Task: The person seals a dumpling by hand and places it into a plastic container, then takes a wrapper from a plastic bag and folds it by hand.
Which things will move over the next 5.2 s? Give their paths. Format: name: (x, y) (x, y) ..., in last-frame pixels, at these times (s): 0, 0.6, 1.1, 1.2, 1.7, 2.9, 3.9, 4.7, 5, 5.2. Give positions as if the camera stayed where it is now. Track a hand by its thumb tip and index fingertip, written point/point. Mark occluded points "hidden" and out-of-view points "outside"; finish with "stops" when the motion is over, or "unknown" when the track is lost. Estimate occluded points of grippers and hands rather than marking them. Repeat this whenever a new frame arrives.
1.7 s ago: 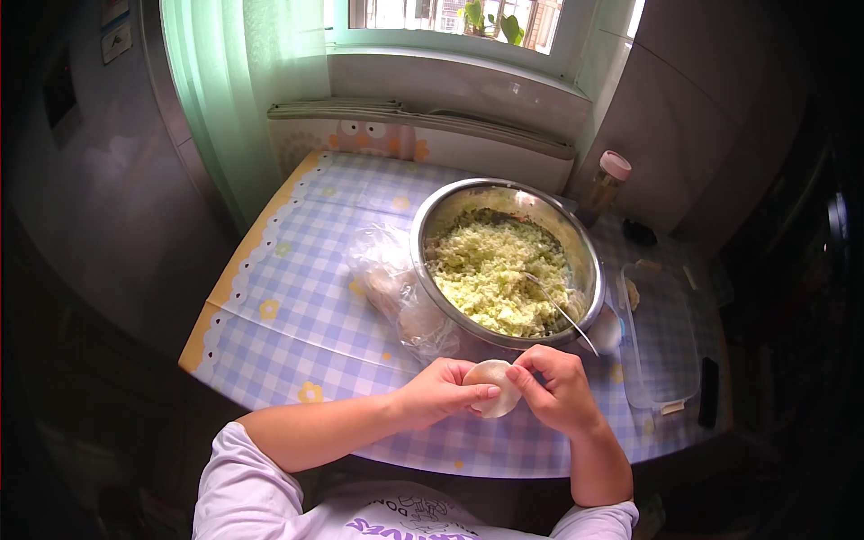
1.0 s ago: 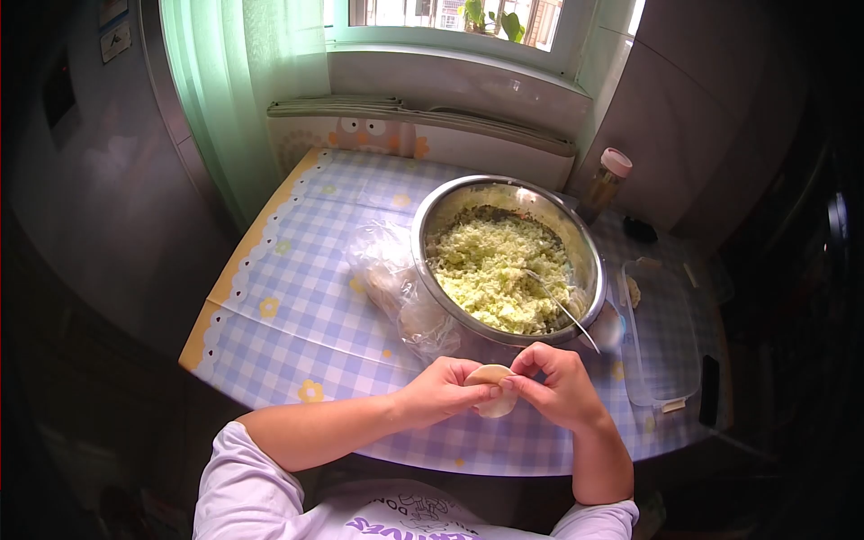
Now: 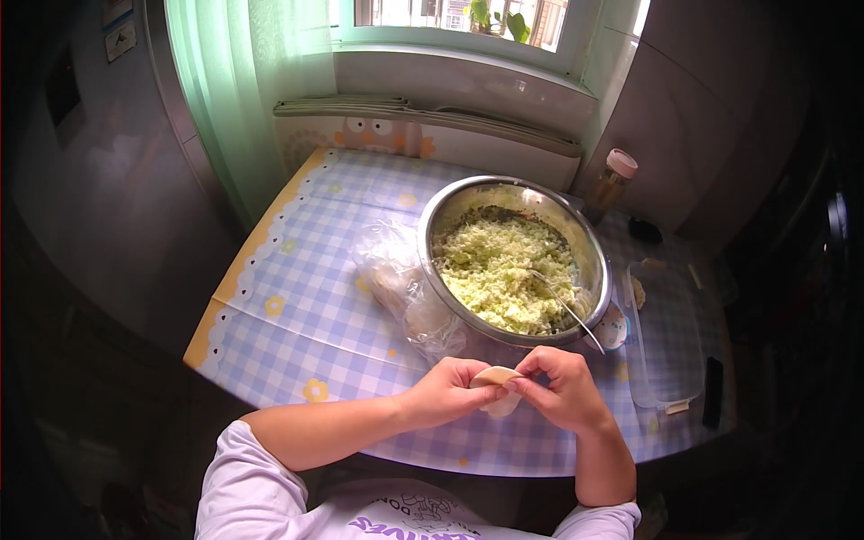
right hand: (510, 382)/(517, 375) (512, 375)/(516, 367) (510, 378)/(517, 375) (510, 379)/(518, 376) (521, 362)/(510, 363) (509, 377)/(507, 374) (515, 373)/(513, 365) (521, 369)/(520, 363) (515, 374)/(512, 368) (514, 375)/(513, 370)

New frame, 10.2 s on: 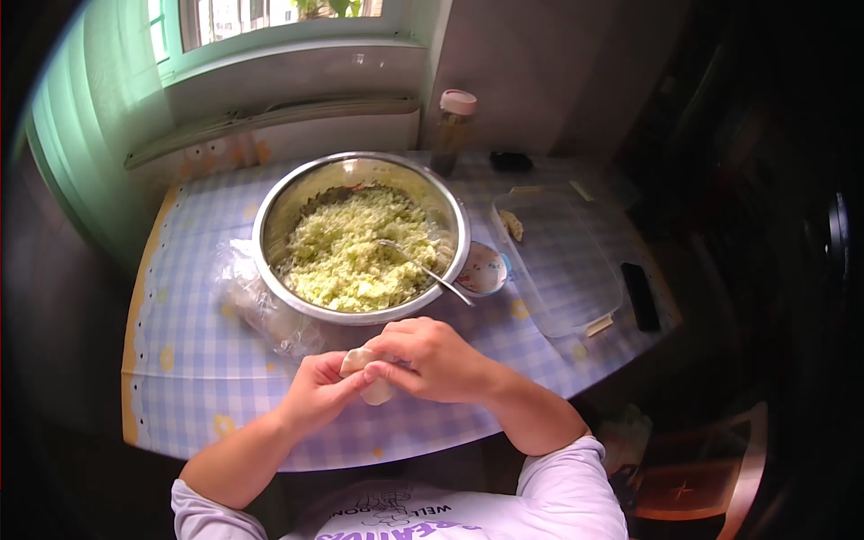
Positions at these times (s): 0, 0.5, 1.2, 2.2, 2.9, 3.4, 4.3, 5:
left hand: (372, 375)/(381, 369) (358, 370)/(366, 361) (348, 376)/(361, 369) (362, 377)/(370, 363) (362, 372)/(373, 365) (366, 370)/(376, 364) stops

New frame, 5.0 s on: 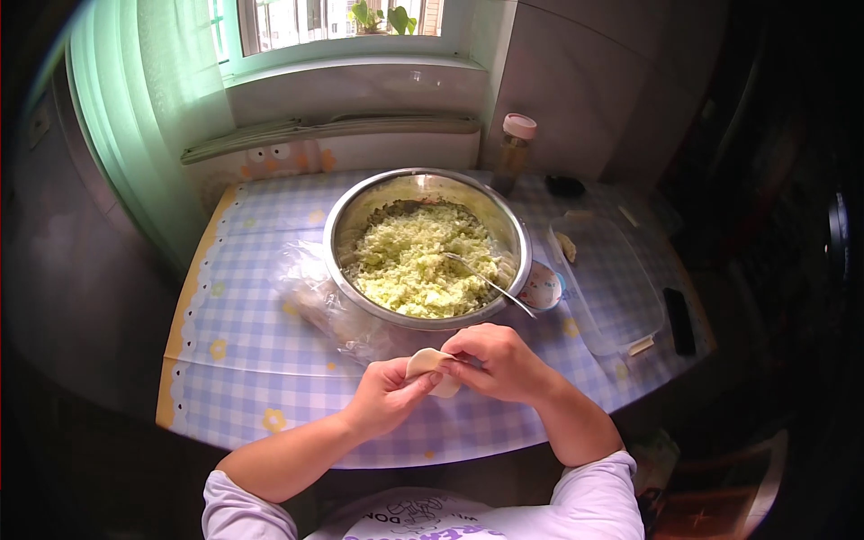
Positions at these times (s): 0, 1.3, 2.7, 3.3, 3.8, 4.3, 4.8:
left hand: (436, 377)/(446, 371) (426, 365)/(437, 361) (426, 379)/(433, 359) (424, 474)/(395, 412) (437, 402)/(439, 366) (442, 371)/(458, 358) (444, 368)/(462, 361)

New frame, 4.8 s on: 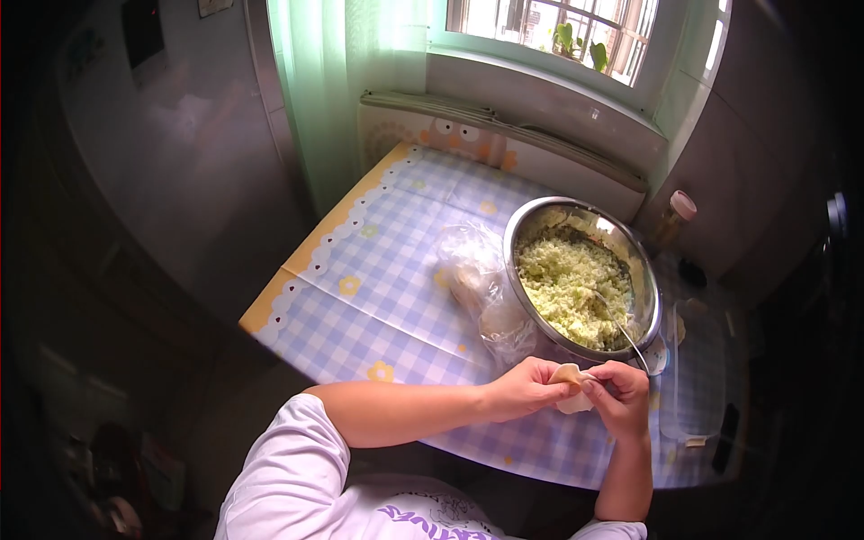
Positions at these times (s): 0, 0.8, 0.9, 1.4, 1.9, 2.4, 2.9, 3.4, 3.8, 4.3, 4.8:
left hand: (574, 389)/(587, 389) (573, 387)/(585, 383) (572, 386)/(584, 381) (504, 420)/(627, 462) outside outside outside (490, 527)/outside (551, 468)/(608, 483) (563, 411)/(577, 394) (557, 394)/(565, 390)

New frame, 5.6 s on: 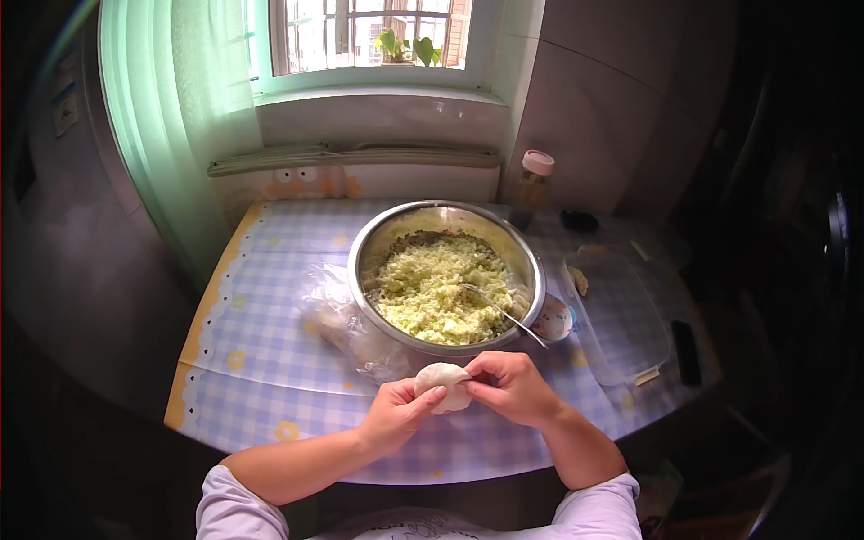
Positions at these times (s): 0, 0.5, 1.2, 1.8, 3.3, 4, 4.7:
right hand: (464, 388)/(461, 377) (463, 386)/(461, 377) (460, 387)/(459, 378) (461, 382)/(460, 377) (460, 393)/(457, 382) (460, 391)/(470, 387) (456, 392)/(472, 391)

